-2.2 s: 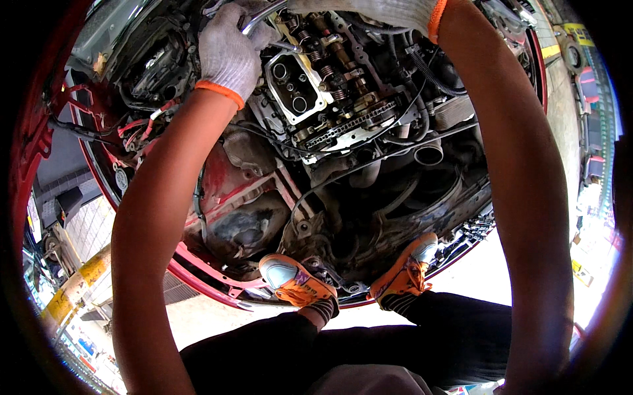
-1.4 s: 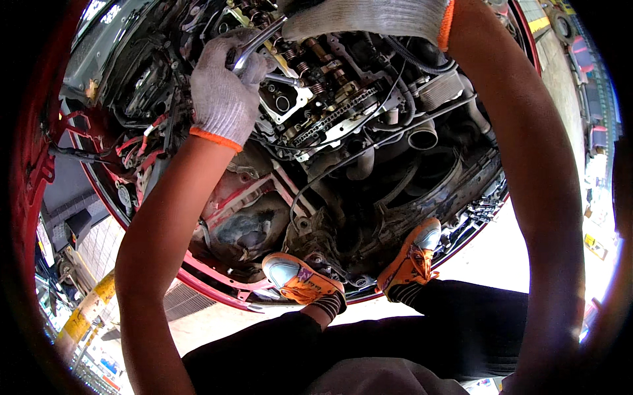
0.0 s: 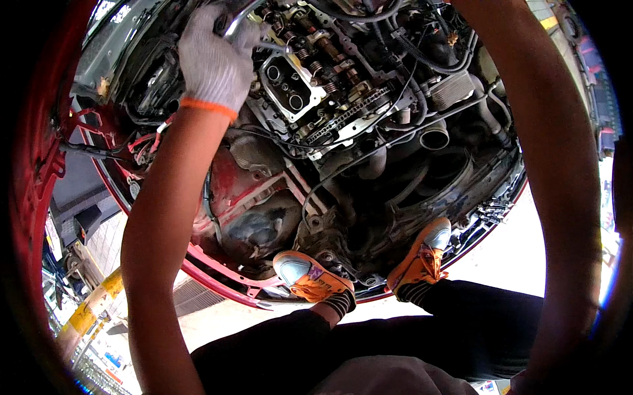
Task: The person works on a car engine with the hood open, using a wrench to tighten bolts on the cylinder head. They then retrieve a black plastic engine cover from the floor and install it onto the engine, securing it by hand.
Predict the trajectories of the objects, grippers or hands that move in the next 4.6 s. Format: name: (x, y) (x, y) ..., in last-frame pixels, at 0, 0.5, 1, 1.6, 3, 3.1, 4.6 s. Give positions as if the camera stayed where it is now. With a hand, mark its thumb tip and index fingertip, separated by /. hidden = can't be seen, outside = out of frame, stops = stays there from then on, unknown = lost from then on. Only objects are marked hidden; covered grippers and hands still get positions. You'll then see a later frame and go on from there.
chrome socket wrench with extension: (245, 13) (257, 7) (256, 13) (265, 18) (229, 2) (230, 1) outside
left hand: (230, 18)/(239, 9) (231, 10)/(243, 4) (252, 28)/(242, 20) (239, 17)/(247, 14) (207, 4)/outside (208, 4)/outside outside
right hand: (303, 4)/outside outside outside (291, 13)/outside outside outside outside

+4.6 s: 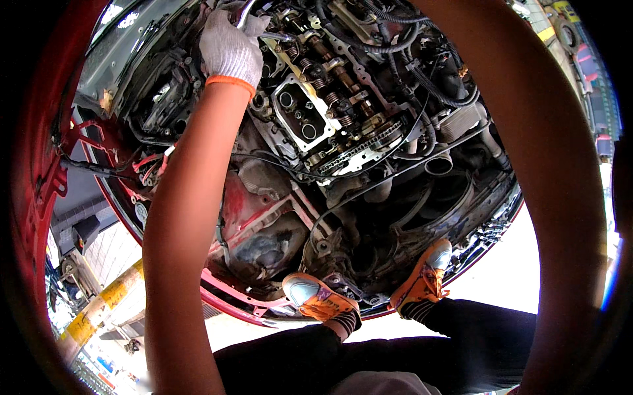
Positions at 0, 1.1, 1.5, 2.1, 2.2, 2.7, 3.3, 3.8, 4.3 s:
chrome socket wrench with extension: (247, 10) (249, 14) (240, 23) outside outside outside stops
left hand: (222, 8)/(230, 0) (227, 7)/(237, 3) (219, 10)/(227, 3) outside outside outside outside stops
right hand: outside (278, 4)/outside (263, 13)/outside outside outside outside outside outside outside

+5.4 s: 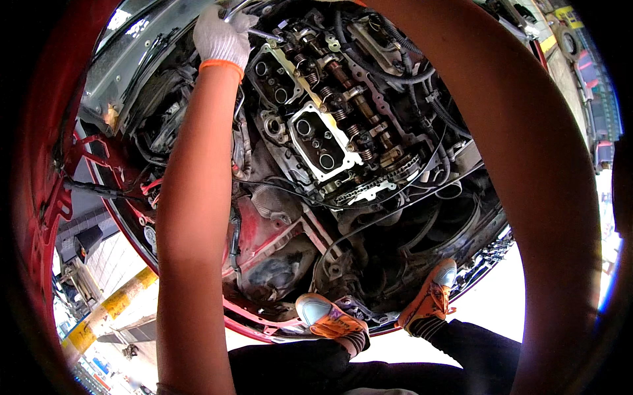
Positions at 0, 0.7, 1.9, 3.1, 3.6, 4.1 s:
chrome socket wrench with extension: (238, 9) (237, 20) (257, 1) (530, 264) (530, 216) (517, 209)
left hand: (218, 9)/(229, 2) (221, 13)/(232, 9) (213, 13)/(228, 7) (484, 252)/(472, 254) (379, 197)/(372, 199) (235, 259)/(238, 247)
right hand: outside outside outside (521, 241)/(509, 233) (523, 225)/(521, 225) (510, 219)/(503, 219)

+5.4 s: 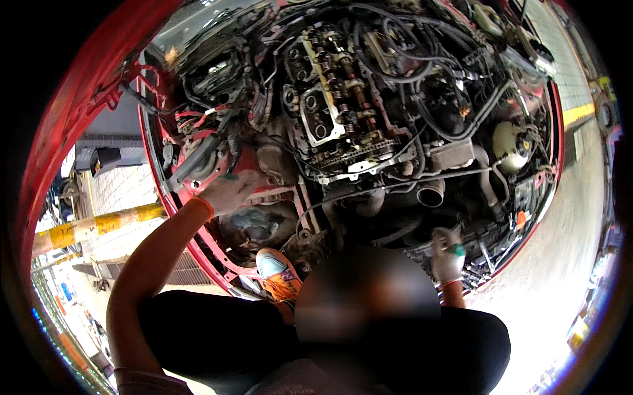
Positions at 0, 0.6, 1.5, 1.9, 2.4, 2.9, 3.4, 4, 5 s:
left hand: (244, 192)/(252, 180) (230, 149)/(227, 133) (225, 151)/(224, 136) (226, 145)/(218, 133) (223, 145)/(217, 136) (318, 91)/(322, 80) (357, 41)/(339, 19) (334, 31)/(336, 26) (347, 40)/(355, 43)
right hand: (437, 240)/(440, 232) (393, 247)/(396, 245) (389, 245)/(393, 243) (389, 246)/(392, 243) (471, 144)/(477, 138) (472, 135)/(469, 138) stops

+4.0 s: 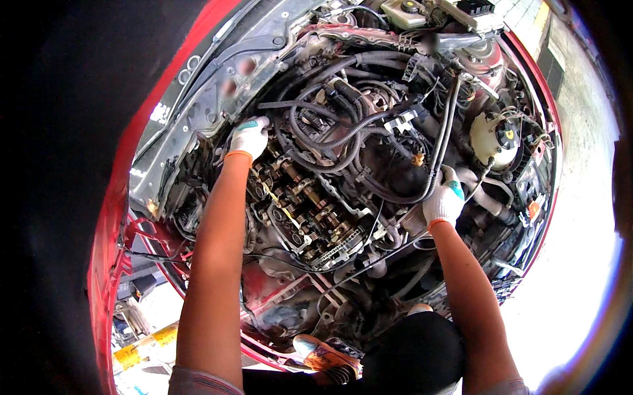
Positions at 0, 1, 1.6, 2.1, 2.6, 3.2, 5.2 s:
left hand: (264, 129)/(264, 121) (277, 137)/(284, 137) (262, 120)/(274, 114) (258, 102)/(268, 99) (254, 91)/(271, 87) (263, 100)/(269, 94) (270, 95)/(273, 96)

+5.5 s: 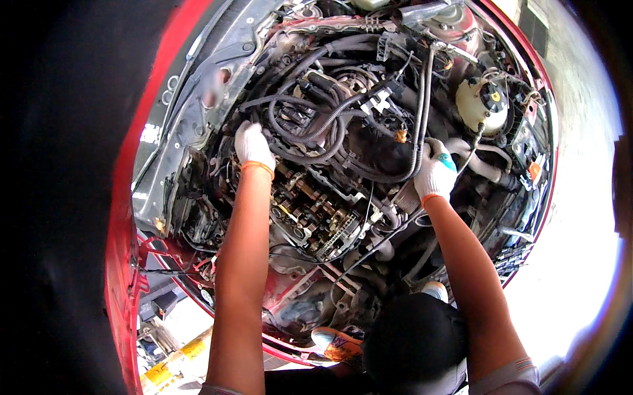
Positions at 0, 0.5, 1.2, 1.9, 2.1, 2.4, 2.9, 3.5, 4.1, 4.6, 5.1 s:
left hand: (256, 122)/(250, 113) (273, 123)/(259, 114) (244, 271)/(243, 263) (236, 239)/(221, 232) (231, 244)/(219, 236) (255, 244)/(243, 230) (284, 270)/(282, 261) (316, 286)/(311, 265) (338, 248)/(329, 233) stops
right hand: (426, 144)/(425, 143) (425, 142)/(425, 142) (425, 136)/(430, 134) (440, 123)/(428, 113) (432, 120)/(427, 111) (432, 119)/(431, 109) (427, 126)/(431, 116) (424, 127)/(427, 125) (426, 127)/(426, 124) (432, 129)/(435, 124) (430, 132)/(428, 123)

